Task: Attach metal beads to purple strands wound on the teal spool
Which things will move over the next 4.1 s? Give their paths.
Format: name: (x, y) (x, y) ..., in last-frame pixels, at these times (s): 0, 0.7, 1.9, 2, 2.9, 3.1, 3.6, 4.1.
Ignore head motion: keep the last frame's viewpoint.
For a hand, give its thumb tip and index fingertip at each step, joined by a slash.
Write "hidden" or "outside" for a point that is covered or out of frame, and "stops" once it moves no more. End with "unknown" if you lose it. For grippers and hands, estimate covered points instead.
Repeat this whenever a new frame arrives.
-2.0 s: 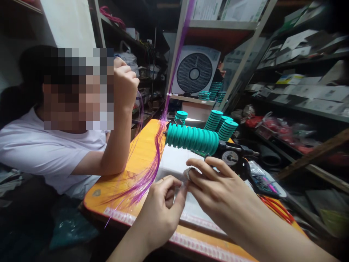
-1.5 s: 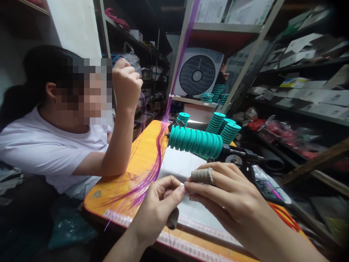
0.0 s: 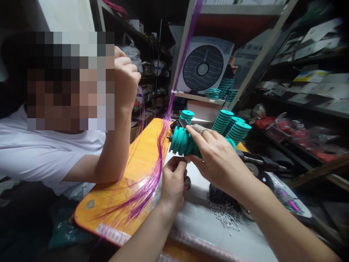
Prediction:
thin purple strand: (184, 159) (185, 161) (187, 207) (190, 209) (187, 211) (189, 210) (183, 206) (181, 190)
left hand: (188, 159)/(185, 162) (189, 160)/(185, 165) (210, 225)/(211, 204) (207, 224)/(209, 204) (192, 213)/(191, 225) (192, 210)/(192, 223) (184, 205)/(184, 219) (182, 187)/(182, 200)
right hand: (189, 152)/(188, 126) (192, 155)/(187, 127) (194, 212)/(188, 216) (198, 209)/(192, 213) (204, 215)/(193, 209) (205, 218)/(193, 214) (198, 221)/(180, 216) (194, 206)/(181, 189)

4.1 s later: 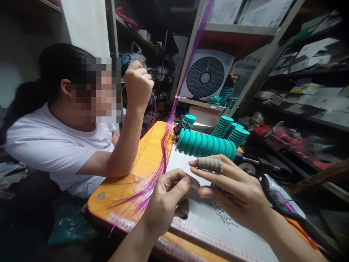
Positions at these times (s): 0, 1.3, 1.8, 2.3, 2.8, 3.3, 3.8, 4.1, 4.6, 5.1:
thin purple strand: (190, 178) (184, 155) (183, 154) (181, 180) (188, 187) (186, 190) (189, 193) (190, 193) (181, 172) (178, 155)
left hand: (192, 175)/(191, 187) (187, 154)/(185, 159) (187, 153)/(185, 160) (185, 180)/(194, 178) (191, 190)/(193, 191) (190, 190)/(189, 199) (191, 193)/(190, 206) (190, 192)/(188, 203) (182, 172)/(183, 182) (183, 154)/(181, 158)
right hand: (201, 190)/(192, 174) (192, 153)/(192, 128) (188, 148)/(188, 127) (185, 183)/(177, 174) (198, 185)/(193, 187) (195, 193)/(191, 190) (200, 198)/(192, 193) (199, 201)/(188, 193) (193, 169)/(183, 165) (193, 151)/(186, 127)

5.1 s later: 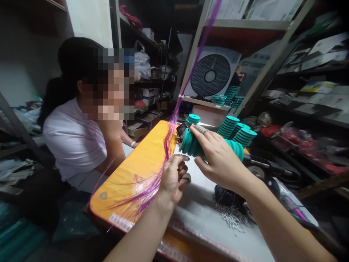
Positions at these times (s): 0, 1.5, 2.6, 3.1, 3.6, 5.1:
thin purple strand: (182, 156) (172, 161) (184, 194) (180, 196) (183, 186) hidden
left hand: (187, 156)/(185, 160) (172, 163)/(180, 161) (185, 199)/(184, 206) (183, 195)/(182, 206) (186, 181)/(183, 191) (199, 167)/(196, 164)
right hand: (198, 153)/(190, 127) (190, 147)/(182, 135) (190, 197)/(189, 198) (194, 203)/(177, 199) (188, 187)/(184, 183) (191, 142)/(192, 113)

